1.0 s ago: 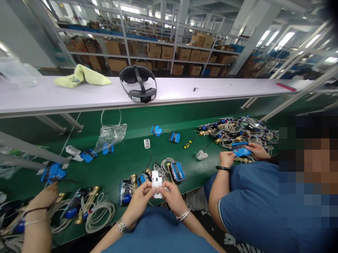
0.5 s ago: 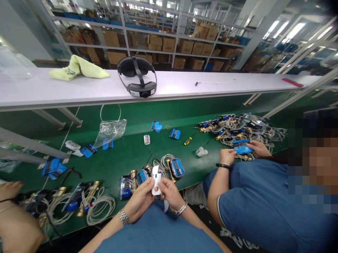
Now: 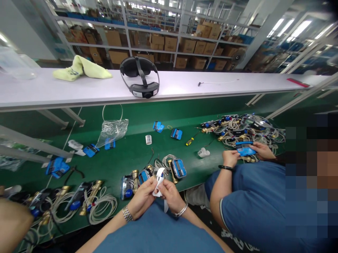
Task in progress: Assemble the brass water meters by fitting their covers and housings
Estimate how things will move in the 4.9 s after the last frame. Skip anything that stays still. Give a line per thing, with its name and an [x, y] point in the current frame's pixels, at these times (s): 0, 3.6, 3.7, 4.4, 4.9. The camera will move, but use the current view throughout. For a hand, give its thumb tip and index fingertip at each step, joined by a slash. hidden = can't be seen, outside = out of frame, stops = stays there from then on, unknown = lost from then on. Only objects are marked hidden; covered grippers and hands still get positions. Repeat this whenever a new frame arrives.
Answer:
white label sheet: [159, 182] [179, 174] [181, 173] [167, 180] [163, 186]
left hand: [158, 180]/[155, 188] [171, 181]/[165, 187] [164, 180]/[159, 187] [163, 179]/[162, 181] [161, 182]/[160, 187]

